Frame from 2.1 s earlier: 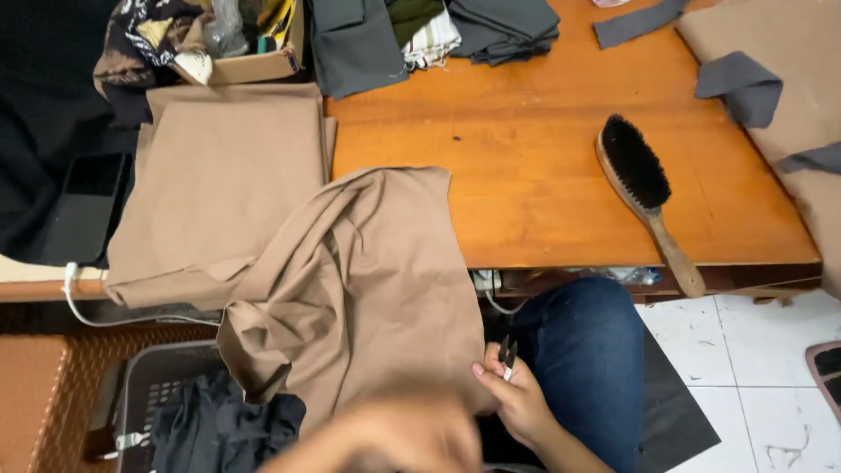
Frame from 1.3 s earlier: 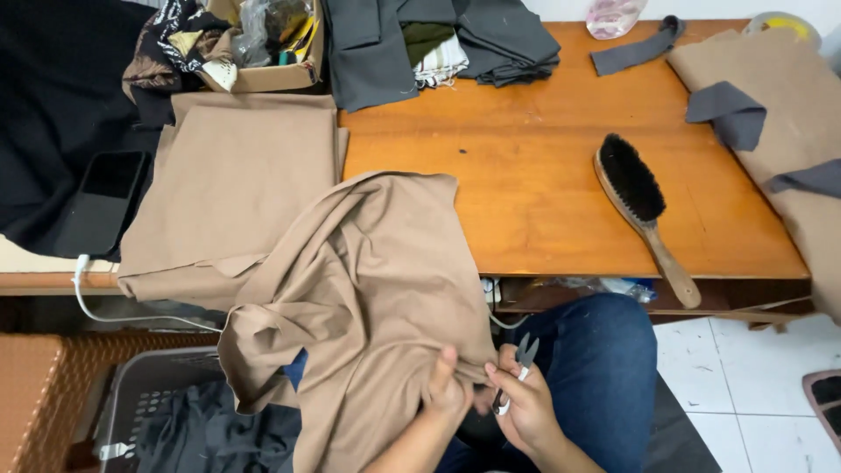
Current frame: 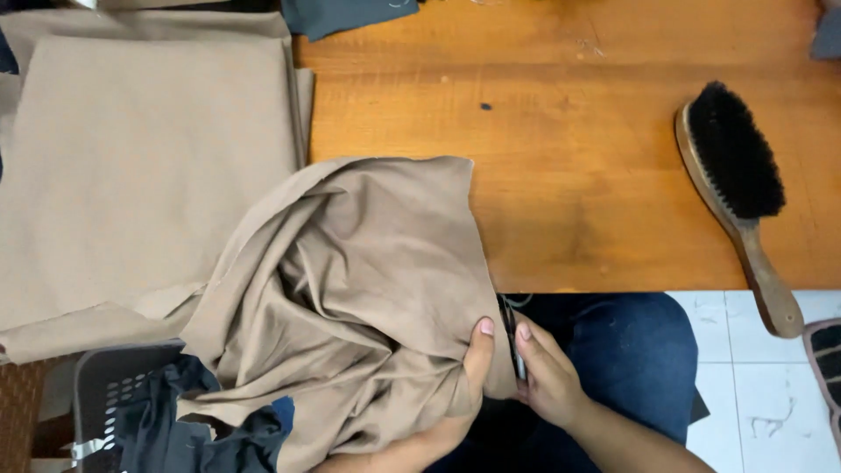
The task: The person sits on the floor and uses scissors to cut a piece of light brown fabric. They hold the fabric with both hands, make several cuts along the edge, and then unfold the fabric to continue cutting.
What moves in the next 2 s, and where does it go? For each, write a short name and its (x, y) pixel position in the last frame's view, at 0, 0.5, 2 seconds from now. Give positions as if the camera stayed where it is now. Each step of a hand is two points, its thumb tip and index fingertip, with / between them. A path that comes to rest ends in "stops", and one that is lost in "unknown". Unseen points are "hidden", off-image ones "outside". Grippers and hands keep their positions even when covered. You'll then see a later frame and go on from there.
left hand: (490, 324)/(464, 292) (490, 420)/(469, 383) (479, 300)/(469, 287)
right hand: (519, 323)/(478, 308) (508, 317)/(468, 311) (509, 313)/(488, 327)

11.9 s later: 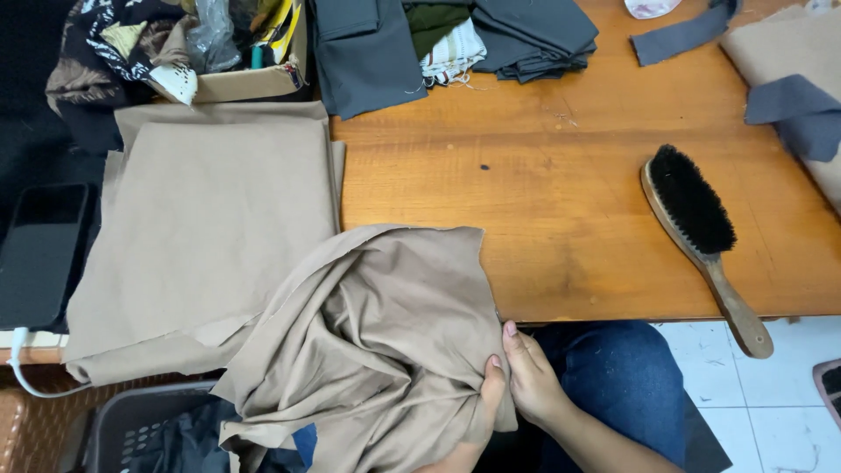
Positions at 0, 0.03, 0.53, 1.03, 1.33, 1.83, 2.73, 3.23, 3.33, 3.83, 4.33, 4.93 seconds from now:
light brown fabric piece: (378, 355) (378, 355) (369, 368) (380, 333) (433, 315) (459, 224) (465, 215) (475, 215) (473, 218) (468, 215) (479, 210) (476, 210)
small black and white thread scissors: hidden hidden (514, 346) (537, 323) (549, 249) (510, 135) (516, 121) (526, 117) (521, 120) (519, 134) (500, 128) (495, 128)
right hand: (511, 324)/(472, 329) (512, 324)/(472, 325) (498, 350)/(494, 359) (508, 318)/(521, 337) (520, 247)/(515, 261) (492, 135)/(490, 146) (503, 132)/(504, 139) (507, 136)/(511, 146) (503, 139)/(508, 148) (532, 103)/(495, 135) (509, 116)/(494, 160) (495, 121)/(476, 150)

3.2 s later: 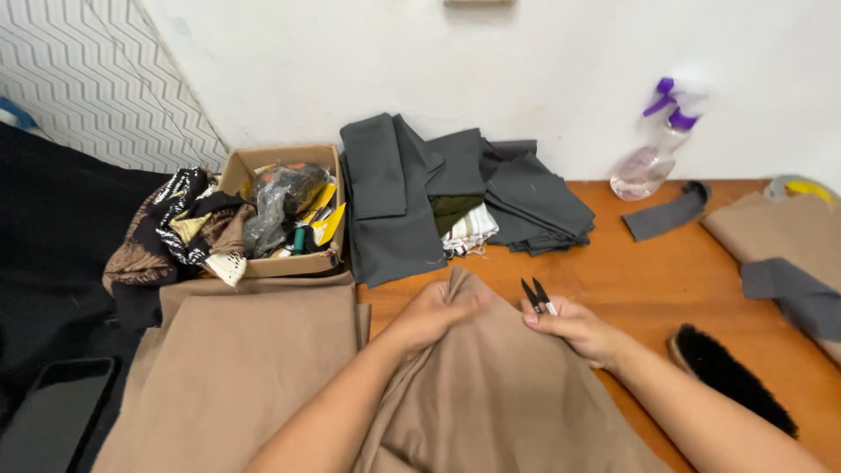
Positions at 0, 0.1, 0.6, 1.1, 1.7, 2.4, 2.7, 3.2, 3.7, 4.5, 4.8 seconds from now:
small black and white thread scissors: (540, 300) (536, 302) (536, 317) (521, 321) (515, 320) hidden hidden hidden (515, 315) hidden hidden
left hand: (492, 298)/(484, 308) (499, 327)/(485, 312) (491, 328)/(479, 314) (501, 325)/(486, 314) (507, 323)/(491, 311) (512, 323)/(493, 309) (507, 320)/(488, 308) (509, 321)/(492, 308) (515, 323)/(499, 311) (515, 329)/(502, 313) (513, 331)/(500, 314)
right hand: (524, 317)/(528, 326) (520, 319)/(525, 327) (546, 291)/(512, 315) (529, 312)/(516, 350) (516, 315)/(498, 339) (512, 304)/(504, 357) (513, 314)/(512, 363) (513, 313)/(518, 362) (506, 301)/(503, 355) (505, 301)/(499, 350) (506, 301)/(497, 349)

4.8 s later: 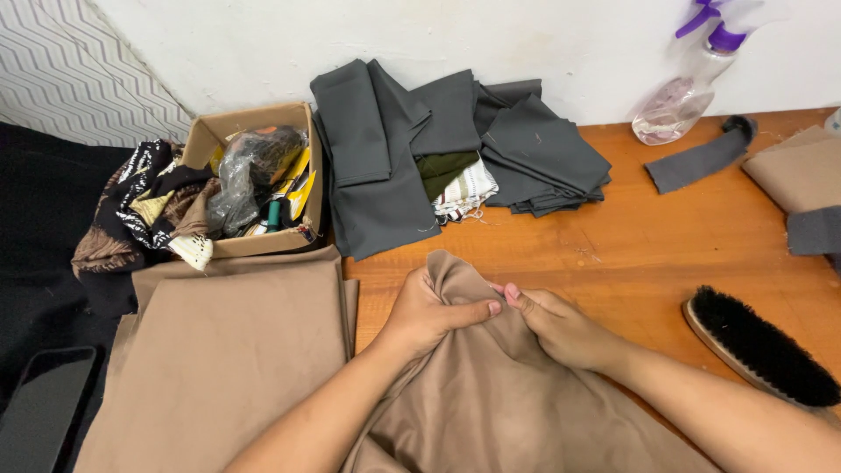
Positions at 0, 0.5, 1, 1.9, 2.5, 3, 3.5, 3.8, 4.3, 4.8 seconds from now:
right hand: (493, 278)/(484, 332) (495, 277)/(483, 328) (497, 276)/(483, 324) (503, 274)/(483, 318) (504, 274)/(482, 315) stops

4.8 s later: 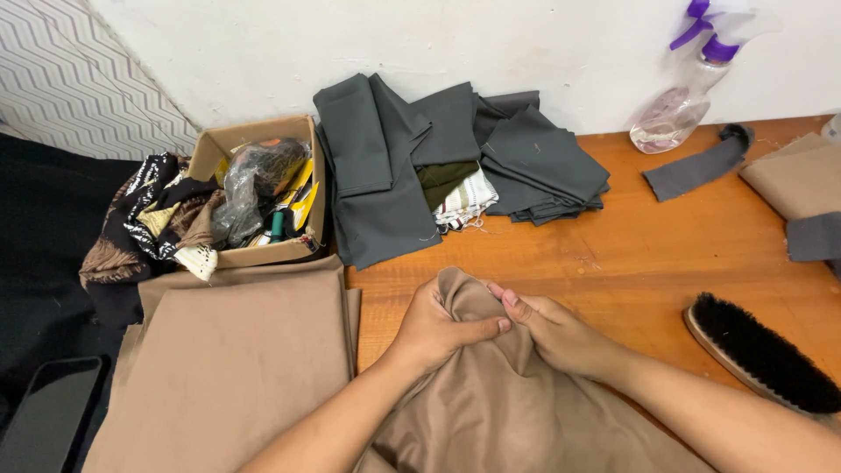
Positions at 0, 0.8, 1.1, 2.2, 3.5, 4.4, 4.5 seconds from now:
left hand: (512, 331)/(499, 296) (492, 299)/(480, 301) (495, 298)/(479, 304) (505, 311)/(490, 301) (505, 315)/(492, 301) stops
right hand: (509, 287)/(480, 318) (510, 292)/(482, 326) (509, 294)/(487, 321) (507, 288)/(492, 340) stops

